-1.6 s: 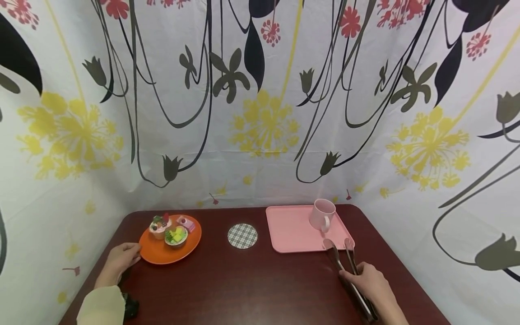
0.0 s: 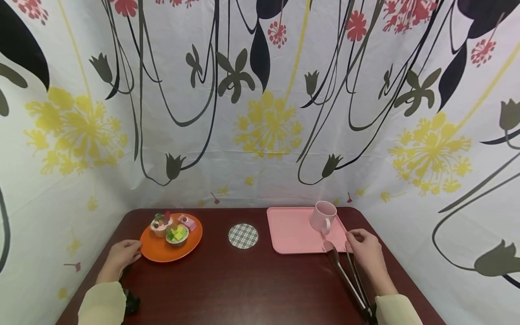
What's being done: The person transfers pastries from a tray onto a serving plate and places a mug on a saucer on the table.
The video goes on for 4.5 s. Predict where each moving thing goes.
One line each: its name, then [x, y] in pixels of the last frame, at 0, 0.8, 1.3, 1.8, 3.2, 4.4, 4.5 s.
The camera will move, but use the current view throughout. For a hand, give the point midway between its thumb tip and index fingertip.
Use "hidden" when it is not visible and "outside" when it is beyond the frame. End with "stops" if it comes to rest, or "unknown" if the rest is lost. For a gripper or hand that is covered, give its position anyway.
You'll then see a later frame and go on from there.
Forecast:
right hand: [353, 232] [338, 221] [333, 225] stops

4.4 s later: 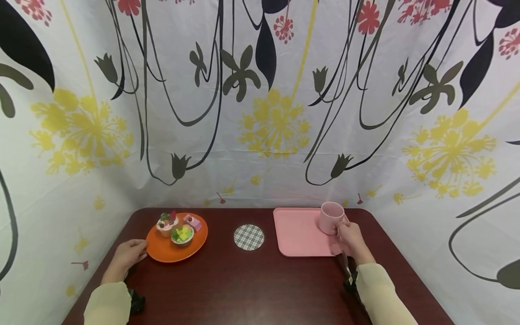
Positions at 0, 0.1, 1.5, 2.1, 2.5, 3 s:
pink mug: [331, 218] [331, 218] [306, 206] [291, 202] [283, 201] [267, 207]
right hand: [344, 227] [343, 227] [318, 213] [307, 207] [299, 206] [282, 212]

